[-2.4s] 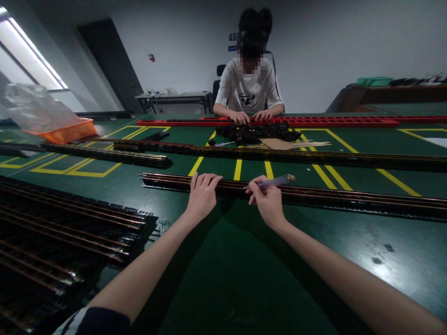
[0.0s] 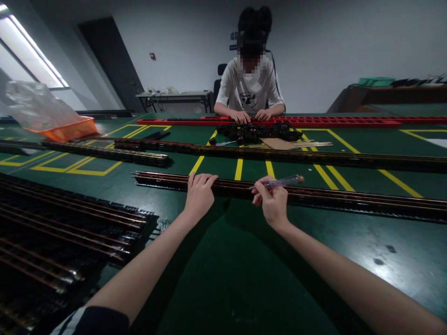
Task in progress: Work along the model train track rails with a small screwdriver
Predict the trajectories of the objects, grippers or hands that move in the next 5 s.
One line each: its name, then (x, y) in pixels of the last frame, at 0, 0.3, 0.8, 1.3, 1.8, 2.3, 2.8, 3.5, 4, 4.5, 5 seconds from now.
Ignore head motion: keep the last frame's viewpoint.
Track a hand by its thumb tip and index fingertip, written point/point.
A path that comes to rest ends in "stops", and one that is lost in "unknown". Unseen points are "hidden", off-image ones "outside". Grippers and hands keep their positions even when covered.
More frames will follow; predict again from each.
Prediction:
left hand: (207, 186)/(218, 178) (213, 187)/(218, 178) (217, 188)/(217, 179) (216, 187)/(217, 179) (216, 187)/(218, 179) (212, 187)/(221, 179) (206, 187)/(219, 179) (203, 186)/(217, 179) (212, 186)/(218, 179) (217, 187)/(220, 179) (217, 187)/(223, 179)

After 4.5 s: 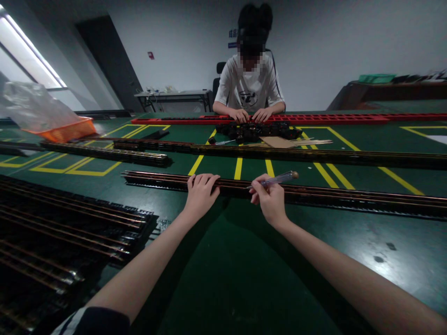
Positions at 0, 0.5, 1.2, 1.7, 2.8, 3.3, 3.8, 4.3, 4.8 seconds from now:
left hand: (216, 186)/(219, 178) (216, 186)/(223, 178) (213, 187)/(221, 178) (210, 187)/(222, 178) (203, 187)/(216, 178) stops

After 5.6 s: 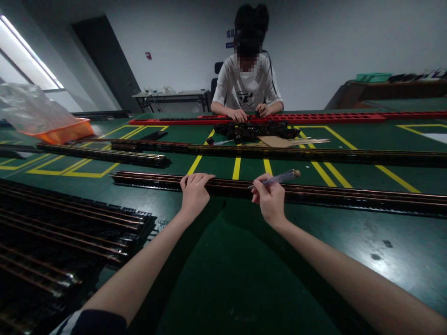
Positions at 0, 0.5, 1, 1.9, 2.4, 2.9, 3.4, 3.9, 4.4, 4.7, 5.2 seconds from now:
left hand: (201, 186)/(215, 178) (202, 188)/(215, 178) (202, 188)/(216, 178) (215, 186)/(216, 179) (214, 186)/(216, 179) (214, 186)/(216, 179) (207, 186)/(219, 177) (200, 186)/(211, 175) stops

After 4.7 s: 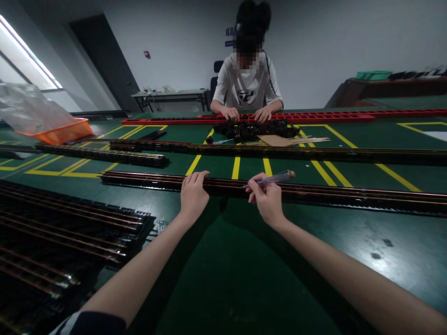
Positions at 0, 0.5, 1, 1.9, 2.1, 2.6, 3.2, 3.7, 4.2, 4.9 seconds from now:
left hand: (200, 185)/(209, 174) (200, 186)/(212, 175) (211, 187)/(215, 178) stops

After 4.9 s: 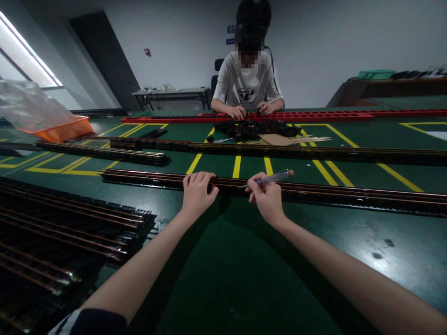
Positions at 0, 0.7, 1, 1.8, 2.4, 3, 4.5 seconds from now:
left hand: (213, 185)/(215, 178) (214, 185)/(217, 178) (213, 185)/(219, 178) (202, 184)/(214, 176) (213, 187)/(219, 177) (220, 188)/(219, 177) (215, 185)/(220, 178)

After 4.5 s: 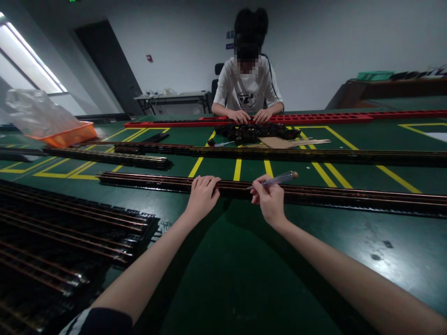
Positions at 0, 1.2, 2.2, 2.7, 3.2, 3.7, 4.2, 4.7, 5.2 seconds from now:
small translucent screwdriver: (277, 181) (281, 181) (285, 184) (284, 184) (286, 184) (292, 185) stops
left hand: (216, 188)/(221, 181) (213, 188)/(223, 179) (223, 191)/(223, 180) (223, 190)/(222, 180) (223, 190)/(223, 179) (224, 188)/(228, 180) (216, 190)/(229, 179) (228, 190)/(229, 179) (228, 190)/(228, 181)
right hand: (253, 181)/(254, 188) (257, 182)/(258, 188) (260, 185)/(260, 190) (260, 184)/(260, 189) (262, 184)/(261, 188) (267, 182)/(266, 189) stops

